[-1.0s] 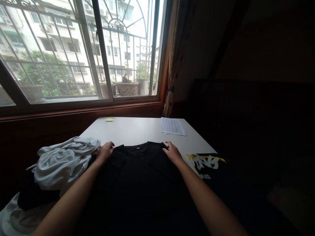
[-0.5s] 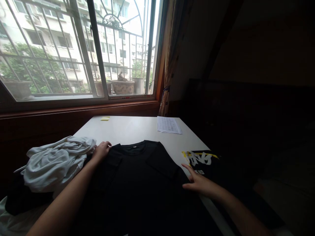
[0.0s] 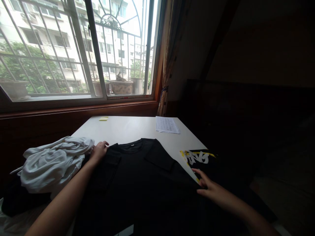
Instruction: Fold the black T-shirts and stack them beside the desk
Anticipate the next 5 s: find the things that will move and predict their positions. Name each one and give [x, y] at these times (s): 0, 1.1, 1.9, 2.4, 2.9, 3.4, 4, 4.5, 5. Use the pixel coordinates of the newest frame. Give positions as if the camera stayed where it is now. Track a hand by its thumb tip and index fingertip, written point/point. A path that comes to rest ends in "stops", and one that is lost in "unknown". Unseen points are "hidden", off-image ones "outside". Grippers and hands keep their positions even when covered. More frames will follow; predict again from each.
black T-shirt with Nike logo: [139, 190] [158, 193] [154, 194] [153, 191] [152, 189] [151, 189] [151, 190] [152, 189] hidden
right hand: [198, 190]/[192, 170] [227, 184]/[220, 174] [198, 150]/[197, 151] [163, 156]/[161, 150] [145, 160]/[145, 153] [137, 161]/[138, 152] [160, 157]/[161, 149] [160, 155]/[160, 147] unknown

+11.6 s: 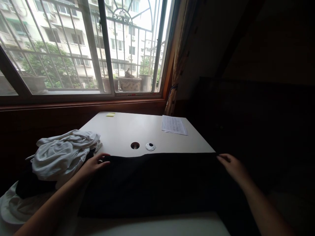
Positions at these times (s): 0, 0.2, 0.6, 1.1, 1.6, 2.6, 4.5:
black T-shirt with Nike logo: [157, 185] [156, 184] [153, 185] [151, 185] [148, 187] [151, 184] [156, 182]
left hand: [111, 162]/[111, 157] [110, 162]/[110, 156] [110, 160]/[111, 153] [104, 161]/[107, 154] [99, 168]/[99, 170] [111, 160]/[110, 157] [126, 160]/[125, 159]
right hand: [217, 155]/[215, 156] [201, 151]/[200, 150] [144, 159]/[144, 153] [144, 160]/[141, 155] [149, 173]/[149, 170] [139, 157]/[140, 156] unknown

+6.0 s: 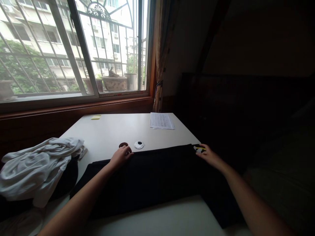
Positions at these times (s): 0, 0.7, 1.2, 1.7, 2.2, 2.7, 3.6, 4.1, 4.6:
left hand: [133, 153]/[131, 154] [136, 154]/[138, 148] [150, 169]/[150, 157] [149, 168]/[149, 155] [131, 162]/[130, 151] [152, 163]/[152, 153] [107, 162]/[107, 153] [98, 165]/[99, 160] [97, 171]/[93, 172]
right hand: [196, 152]/[199, 146] [213, 168]/[211, 159] [174, 155]/[172, 149] [189, 146]/[190, 146] [191, 144]/[189, 144] [165, 157]/[163, 151] [191, 153]/[189, 148] [195, 158]/[201, 162] unknown

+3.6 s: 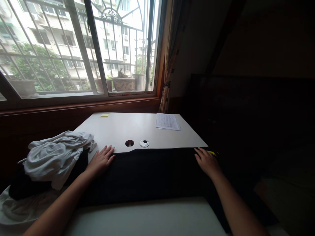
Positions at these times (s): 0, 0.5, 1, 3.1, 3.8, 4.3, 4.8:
black T-shirt with Nike logo: [150, 176] [148, 176] [151, 180] [149, 182] [134, 189] [136, 196] [136, 196]
left hand: [114, 156]/[114, 148] [106, 158]/[107, 154] [105, 164]/[101, 164] [108, 162]/[112, 157] [108, 162]/[112, 158] [114, 167]/[115, 168] [116, 171]/[115, 169]
right hand: [196, 155]/[195, 150] [200, 161]/[207, 164] unknown

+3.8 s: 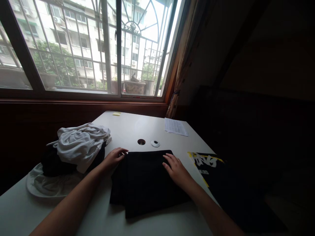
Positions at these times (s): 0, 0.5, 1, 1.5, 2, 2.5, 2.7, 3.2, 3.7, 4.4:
black T-shirt with Nike logo: [150, 182] [153, 188] [155, 187] [154, 186] [154, 186] [154, 186] [154, 186] [154, 183] [149, 183] [148, 187]
left hand: [127, 155]/[129, 152] [134, 159]/[133, 161] [136, 162]/[133, 162] [129, 164]/[133, 159] [129, 168]/[139, 164] [130, 171]/[140, 163] [131, 164]/[138, 163] [127, 155]/[132, 154] [121, 153]/[125, 154] [143, 175]/[147, 162]
right hand: [164, 163]/[163, 156] [172, 172]/[167, 167] outside/[150, 219] [160, 214]/[155, 212] [166, 198]/[163, 197] [168, 192]/[166, 191] [168, 199]/[165, 198] [155, 210]/[149, 208] [134, 216]/[128, 213] [162, 179]/[161, 165]

